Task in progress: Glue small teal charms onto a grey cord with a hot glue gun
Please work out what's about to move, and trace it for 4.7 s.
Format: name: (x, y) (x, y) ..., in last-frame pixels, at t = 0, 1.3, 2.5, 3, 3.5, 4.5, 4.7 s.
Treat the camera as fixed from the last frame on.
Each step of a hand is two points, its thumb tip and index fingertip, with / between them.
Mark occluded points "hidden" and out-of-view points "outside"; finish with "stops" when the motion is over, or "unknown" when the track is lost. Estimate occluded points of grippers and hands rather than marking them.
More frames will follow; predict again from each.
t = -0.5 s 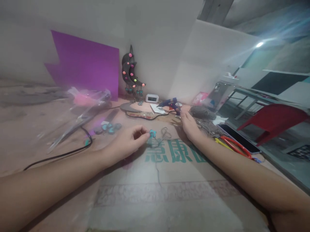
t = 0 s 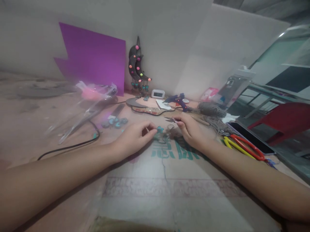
small thread snips: (173, 121) (168, 128) (170, 127) (169, 130) (169, 131) (173, 121) (172, 121)
right hand: (177, 122)/(171, 120) (172, 129)/(167, 129) (177, 127)/(169, 128) (176, 129)/(169, 131) (176, 129)/(170, 132) (178, 124)/(172, 121) (175, 125)/(171, 121)

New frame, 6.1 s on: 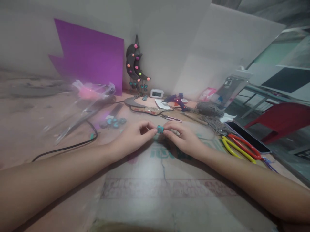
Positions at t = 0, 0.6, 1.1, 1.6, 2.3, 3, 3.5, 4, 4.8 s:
blue hot glue gun: (175, 99) (175, 99) (175, 99) (174, 99) (193, 105) (185, 133) stops
left hand: (158, 130)/(155, 134) (159, 132)/(159, 137) (158, 131)/(153, 138) (156, 129)/(152, 137) stops
right hand: (164, 131)/(163, 135) (166, 133)/(165, 136) (179, 112)/(179, 111) (173, 103)/(175, 101) (183, 110)/(182, 111) (177, 138)/(183, 138) stops

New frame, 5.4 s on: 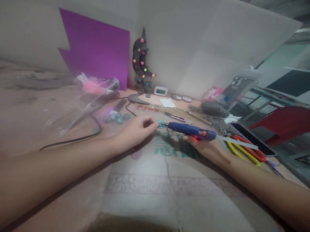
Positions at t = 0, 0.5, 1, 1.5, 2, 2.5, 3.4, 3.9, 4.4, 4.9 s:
grey cord with teal charm: (160, 124) (160, 123) (160, 122) (160, 123) (160, 123) (161, 124) (161, 123) (162, 122) (165, 128) (164, 129)
blue hot glue gun: (191, 131) (191, 131) (191, 131) (191, 131) (191, 131) (207, 110) (180, 98) stops
left hand: (157, 125)/(153, 132) (157, 124)/(153, 131) (157, 124)/(153, 131) (157, 123)/(152, 131) (158, 123)/(152, 131) (158, 123)/(153, 132) (158, 123)/(155, 130) (160, 123)/(157, 129) (164, 132)/(160, 137) (162, 128)/(158, 134)
right hand: (181, 135)/(186, 136) (181, 134)/(184, 135) (182, 135)/(187, 136) (182, 135)/(185, 135) (182, 135)/(185, 135) (197, 114)/(190, 122) (184, 99)/(184, 98) (166, 127)/(163, 126) (168, 127)/(166, 130) (169, 127)/(165, 127)

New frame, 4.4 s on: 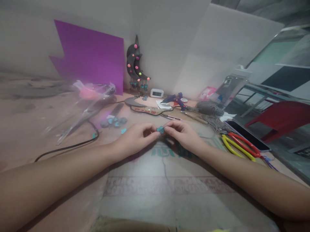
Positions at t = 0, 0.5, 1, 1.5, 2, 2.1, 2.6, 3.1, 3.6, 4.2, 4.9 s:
left hand: (160, 133)/(157, 139) (158, 130)/(155, 135) (157, 128)/(153, 134) (158, 129)/(155, 134) (159, 131)/(157, 134) (159, 131)/(156, 134) (159, 129)/(154, 134) (159, 130)/(156, 133) (156, 124)/(155, 131) (158, 132)/(156, 136) (158, 135)/(157, 138)
right hand: (164, 128)/(163, 132) (165, 128)/(161, 128) (163, 130)/(158, 125) (163, 128)/(159, 130) (160, 130)/(162, 133) (160, 130)/(162, 133) (160, 131)/(160, 132) (160, 132)/(162, 134) (160, 131)/(162, 134) (175, 115)/(172, 113) (179, 119)/(174, 115)

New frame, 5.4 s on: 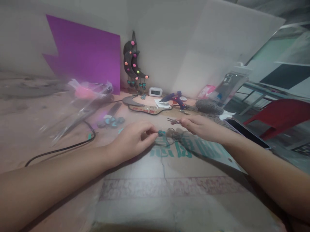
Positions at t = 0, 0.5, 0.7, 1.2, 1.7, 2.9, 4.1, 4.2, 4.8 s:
grey cord with teal charm: (162, 133) (161, 133) (161, 132) (162, 134) (160, 132) (158, 125) (160, 130) (159, 130) (158, 127)
small thread snips: (175, 121) (187, 112) (179, 124) (170, 130) (175, 123) (184, 117) (187, 122) (194, 118) (223, 97)
left hand: (156, 135)/(155, 137) (155, 135)/(155, 137) (155, 134)/(155, 136) (156, 136)/(156, 138) (155, 133)/(154, 136) (155, 127)/(153, 131) (156, 131)/(154, 136) (156, 131)/(154, 136) (154, 129)/(153, 133)
right hand: (179, 121)/(173, 126) (191, 109)/(185, 117) (182, 121)/(177, 130) (174, 129)/(168, 135) (177, 123)/(169, 128) (173, 125)/(170, 121) (172, 122)/(174, 127) (176, 117)/(179, 122) (222, 88)/(222, 97)

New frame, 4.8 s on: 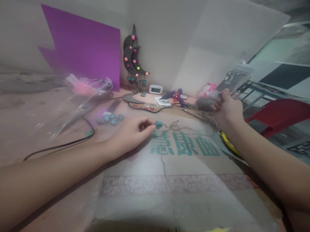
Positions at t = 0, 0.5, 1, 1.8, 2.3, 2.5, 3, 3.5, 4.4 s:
grey cord with teal charm: (159, 124) (159, 124) (160, 126) (163, 131) (162, 132) (158, 123) (154, 116) (156, 119) (159, 124)
small thread snips: (224, 95) (191, 110) (177, 135) (177, 132) (175, 132) (180, 120) (164, 128) (166, 124) (166, 126)
left hand: (155, 126)/(154, 130) (156, 126)/(153, 131) (157, 127)/(154, 132) (158, 132)/(155, 136) (160, 136)/(158, 138) (156, 125)/(153, 130) (152, 118)/(151, 123) unknown
right hand: (224, 86)/(223, 95) (179, 114)/(176, 111) (167, 137)/(168, 139) (166, 133)/(164, 135) (166, 134)/(165, 136) (177, 125)/(167, 125) (166, 132)/(163, 130) (169, 129)/(166, 124) (166, 131)/(164, 126)

